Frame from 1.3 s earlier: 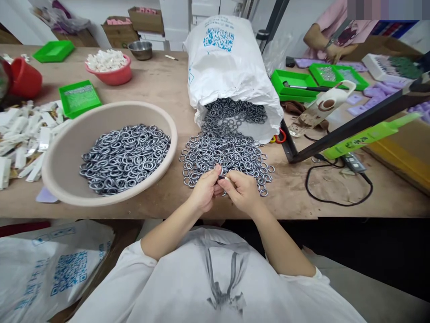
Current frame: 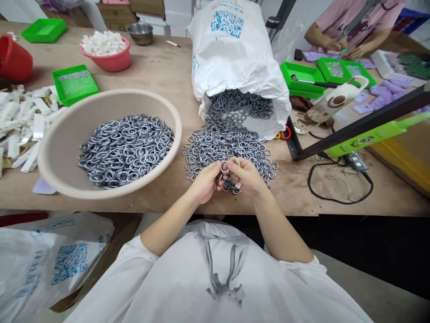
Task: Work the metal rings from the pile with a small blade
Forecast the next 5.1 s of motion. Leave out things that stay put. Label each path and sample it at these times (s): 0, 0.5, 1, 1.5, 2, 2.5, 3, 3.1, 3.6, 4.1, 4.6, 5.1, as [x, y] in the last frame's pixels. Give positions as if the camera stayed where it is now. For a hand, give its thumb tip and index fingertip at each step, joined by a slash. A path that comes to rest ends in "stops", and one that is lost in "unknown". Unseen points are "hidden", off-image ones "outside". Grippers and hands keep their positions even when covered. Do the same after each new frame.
small white-handled blade: [237, 162] [233, 164] [231, 177] [231, 166] [231, 158] [231, 150] [237, 162] [238, 163] [233, 178] [219, 142] [235, 162] [244, 161]
handful of metal rings: [223, 170] [229, 172] [223, 175] [236, 192] [40, 157] hidden hidden hidden hidden hidden hidden hidden
handful of metal rings: hidden hidden hidden hidden hidden hidden [230, 170] [228, 170] [227, 172] [220, 184] [226, 169] [219, 168]
left hand: [225, 159]/[224, 171] [233, 167]/[230, 175] [227, 165]/[219, 180] [242, 184]/[231, 198] [45, 111]/[94, 108] [211, 163]/[214, 167] [236, 166]/[229, 178] [233, 163]/[226, 177] [231, 164]/[222, 176] [223, 183]/[226, 180] [228, 168]/[224, 172] [224, 159]/[220, 170]
right hand: [227, 162]/[226, 170] [230, 169]/[223, 170] [223, 176]/[231, 186] [242, 157]/[250, 173] [233, 160]/[238, 171] [220, 151]/[221, 157] [235, 164]/[228, 168] [236, 165]/[232, 176] [223, 179]/[233, 188] [215, 145]/[217, 141] [228, 164]/[237, 174] [234, 161]/[237, 162]

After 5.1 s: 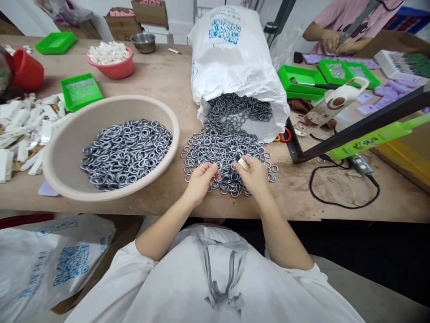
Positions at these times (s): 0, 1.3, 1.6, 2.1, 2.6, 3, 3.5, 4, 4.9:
small white-handled blade: [243, 163] [238, 164] [245, 163] [237, 170] [236, 178] [231, 179] [250, 164] [262, 154] [265, 155]
handful of metal rings: [216, 170] [216, 178] [213, 180] [228, 175] [225, 173] [225, 174] [223, 178] [222, 185] [225, 178]
left hand: [220, 162]/[217, 173] [219, 174]/[221, 175] [220, 168]/[223, 173] [231, 164]/[230, 179] [227, 163]/[221, 178] [229, 166]/[220, 177] [230, 170]/[222, 185] [231, 174]/[233, 178] [236, 167]/[235, 172]
right hand: [232, 163]/[235, 164] [233, 165]/[236, 166] [233, 162]/[231, 162] [231, 167]/[222, 168] [223, 177]/[232, 185] [222, 179]/[230, 186] [238, 164]/[243, 177] [258, 155]/[259, 155] [255, 150]/[252, 159]

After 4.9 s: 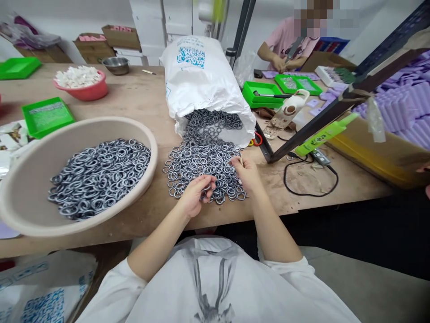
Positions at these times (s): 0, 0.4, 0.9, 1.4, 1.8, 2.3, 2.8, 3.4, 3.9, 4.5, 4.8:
small white-handled blade: [241, 161] [223, 180] [216, 185] [218, 190] [224, 163] [215, 166] [217, 165] [217, 178] [220, 178] [213, 184] [213, 188]
handful of metal rings: [207, 188] [211, 188] [208, 186] [210, 186] [202, 197] [186, 194] [198, 188] [208, 175] [207, 188] [202, 184] [202, 188]
left hand: [215, 176]/[216, 180] [216, 176]/[214, 187] [211, 177]/[206, 187] [213, 179]/[207, 190] [209, 188]/[210, 199] [189, 177]/[191, 183] [206, 179]/[206, 178] [208, 173]/[206, 184] [212, 175]/[209, 188] [202, 170]/[203, 187] [205, 173]/[203, 188]
right hand: [231, 157]/[230, 166] [212, 179]/[211, 178] [208, 188]/[218, 195] [206, 191]/[223, 199] [213, 164]/[219, 166] [211, 169]/[214, 165] [213, 169]/[217, 171] [204, 182]/[205, 173] [212, 175]/[212, 177] [206, 186]/[213, 192] [206, 189]/[214, 195]

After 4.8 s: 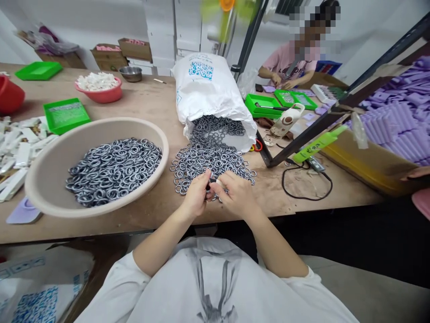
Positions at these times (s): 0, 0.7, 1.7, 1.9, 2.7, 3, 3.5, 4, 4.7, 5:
small white-handled blade: [218, 183] [228, 180] [231, 191] [229, 188] [223, 173] [223, 172] [225, 164] [234, 149] [221, 162] [219, 176]
handful of metal rings: [210, 182] [218, 192] [220, 196] [217, 190] [216, 173] [217, 174] [213, 185] [202, 186] [213, 170] [213, 176]
left hand: [213, 168]/[210, 183] [224, 180]/[217, 194] [227, 186]/[219, 195] [225, 178]/[217, 190] [221, 159]/[216, 176] [224, 163]/[218, 179] [219, 175]/[214, 187] [209, 171]/[208, 178] [217, 164]/[214, 177] [217, 164]/[211, 176]
right hand: [212, 183]/[219, 190] [219, 178]/[222, 185] [221, 188]/[221, 190] unknown

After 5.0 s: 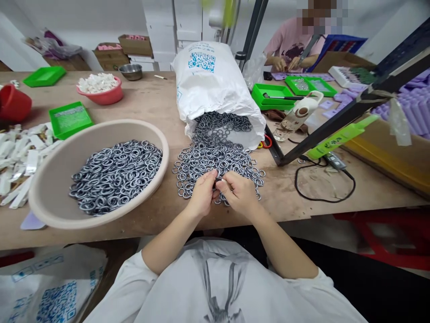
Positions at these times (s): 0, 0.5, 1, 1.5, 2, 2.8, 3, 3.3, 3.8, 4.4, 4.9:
small white-handled blade: [222, 180] [226, 160] [229, 161] [229, 179] [232, 172] [258, 163] [266, 168] [270, 165] [232, 176] [223, 186] hidden
handful of metal rings: [216, 181] [207, 192] [202, 190] [217, 188] [217, 192] [205, 195] [202, 194] [202, 191] [218, 185] [214, 191] [217, 193]
left hand: [220, 168]/[214, 181] [214, 183]/[215, 186] [208, 175]/[206, 180] [221, 178]/[219, 185] [222, 180]/[218, 191] [214, 183]/[214, 188] [208, 181]/[210, 180] [206, 174]/[207, 181] [225, 177]/[220, 185] [219, 175]/[215, 187] [223, 184]/[216, 193]
right hand: [217, 182]/[224, 191] [220, 161]/[223, 162] [221, 163]/[225, 169] [220, 178]/[219, 176] [223, 173]/[220, 180] [245, 163]/[248, 168] [259, 169]/[263, 170] [257, 166]/[260, 169] [220, 176]/[221, 179] [216, 186]/[223, 196] [226, 174]/[232, 188]

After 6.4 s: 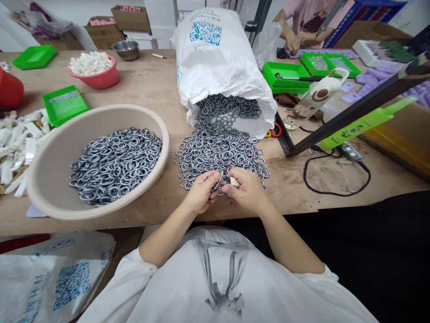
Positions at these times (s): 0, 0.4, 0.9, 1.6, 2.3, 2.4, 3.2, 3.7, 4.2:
small white-handled blade: [233, 181] [229, 181] [222, 162] [230, 161] [230, 170] [231, 172] [229, 178] [227, 183] hidden
handful of metal rings: hidden hidden hidden [220, 162] [219, 172] [220, 172] [220, 176] [219, 179] [220, 196]
left hand: [224, 172]/[219, 182] [228, 177]/[221, 186] [128, 154]/[130, 149] [220, 162]/[221, 160] [222, 164]/[219, 176] [222, 165]/[220, 172] [220, 169]/[218, 180] [219, 170]/[216, 183] [222, 185]/[217, 199]
right hand: [223, 182]/[232, 186] [222, 179]/[237, 187] [214, 166]/[219, 164] [219, 159]/[222, 166] [216, 171]/[215, 164] [214, 174]/[212, 167] [215, 181]/[216, 171] [219, 185]/[228, 193] [233, 162]/[240, 176]

